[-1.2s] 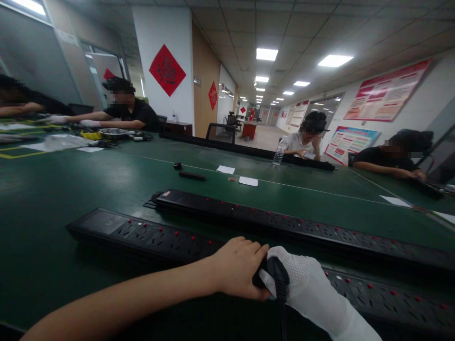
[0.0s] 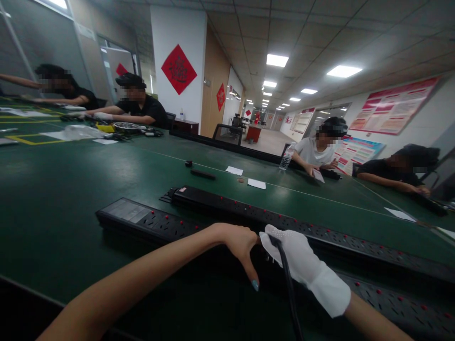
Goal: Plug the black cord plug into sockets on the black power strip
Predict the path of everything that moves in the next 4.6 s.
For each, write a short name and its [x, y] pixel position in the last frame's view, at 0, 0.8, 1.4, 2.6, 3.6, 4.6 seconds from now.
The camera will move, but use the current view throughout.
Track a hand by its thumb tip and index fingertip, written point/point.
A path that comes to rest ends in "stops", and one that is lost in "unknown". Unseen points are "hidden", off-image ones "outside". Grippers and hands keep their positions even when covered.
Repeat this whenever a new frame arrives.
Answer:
black cord plug: [273, 242] [271, 262] stops
right hand: [263, 236]/[266, 239] [259, 255]/[265, 255] [259, 256]/[265, 253] [265, 265]/[268, 257] [276, 274]/[271, 263] [265, 264]/[266, 258]

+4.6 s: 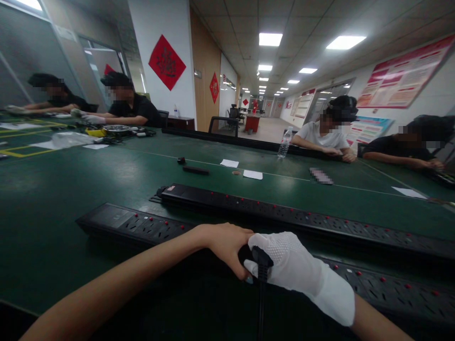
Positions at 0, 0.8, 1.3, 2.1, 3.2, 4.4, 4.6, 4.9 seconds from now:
black cord plug: [261, 258] [261, 260] [261, 261] [273, 247] [239, 240] [237, 253] stops
left hand: [244, 281]/[262, 250] [244, 283]/[262, 252] [245, 282]/[263, 250] [246, 285]/[266, 242] [211, 255]/[226, 242] [226, 282]/[253, 241] [226, 282]/[244, 251] [224, 279]/[241, 255]
right hand: [253, 261]/[255, 254] [255, 269]/[257, 257] [258, 272]/[257, 258] [275, 238]/[268, 242] [224, 237]/[235, 243] [230, 255]/[236, 240] stops

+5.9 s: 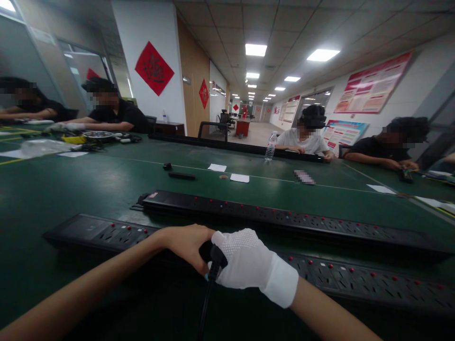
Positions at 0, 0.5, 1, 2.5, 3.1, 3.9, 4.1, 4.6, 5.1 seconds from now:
left hand: [205, 276]/[225, 251] [202, 278]/[226, 249] [200, 285]/[227, 249] [201, 279]/[225, 249] [200, 277]/[227, 249] [202, 278]/[227, 248] [203, 279]/[228, 246] [200, 281]/[226, 248] [205, 277]/[227, 248]

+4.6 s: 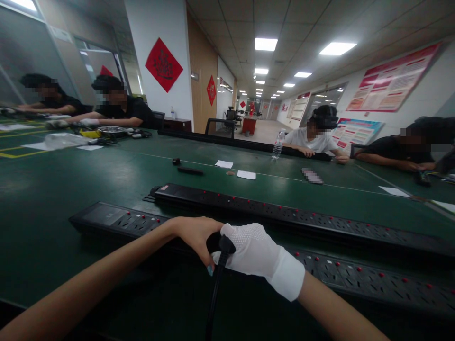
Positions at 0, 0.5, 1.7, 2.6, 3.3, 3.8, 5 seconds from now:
black cord plug: [226, 245] [227, 244] [214, 224] [200, 246] [207, 239] stops
left hand: [210, 268]/[234, 240] [215, 265]/[236, 240] [187, 257]/[217, 236] [187, 255]/[219, 233] [189, 258]/[221, 236] [190, 257]/[221, 238] [191, 256]/[223, 235]
right hand: [218, 253]/[225, 241] [219, 252]/[225, 242] [203, 218]/[208, 223] [196, 242]/[202, 236] [198, 249]/[203, 238] stops

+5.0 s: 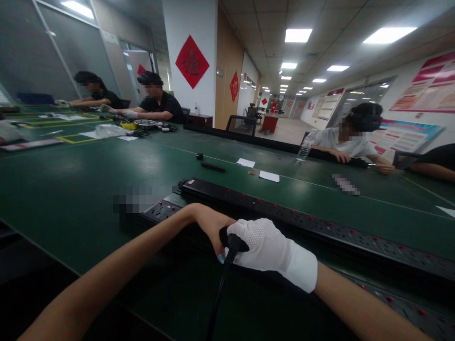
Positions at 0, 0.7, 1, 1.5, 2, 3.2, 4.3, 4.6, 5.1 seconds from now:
black cord plug: [236, 243] [236, 244] [237, 243] [236, 243] [236, 244] [239, 241] [219, 220] [216, 239] [218, 233]
left hand: [219, 259]/[250, 241] [219, 258]/[249, 245] [217, 259]/[247, 242] [217, 261]/[248, 241] [216, 261]/[248, 241] [209, 245]/[228, 233] [198, 242]/[217, 238] [199, 241]/[225, 234] [199, 244]/[220, 242]
right hand: [228, 253]/[232, 239] [228, 250]/[232, 239] [228, 252]/[231, 239] [229, 255]/[226, 247] [229, 251]/[230, 242] [231, 235]/[235, 231] [209, 221]/[218, 221] [216, 240]/[212, 229] [219, 239]/[208, 225]

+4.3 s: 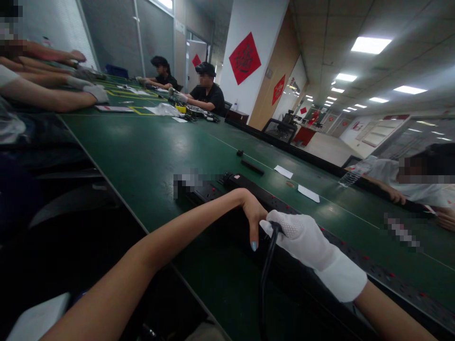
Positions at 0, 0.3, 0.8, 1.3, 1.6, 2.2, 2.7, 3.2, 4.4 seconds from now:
black cord plug: [275, 228] [268, 246] [273, 242] stops
right hand: [267, 226]/[271, 229] [269, 247]/[265, 234] stops

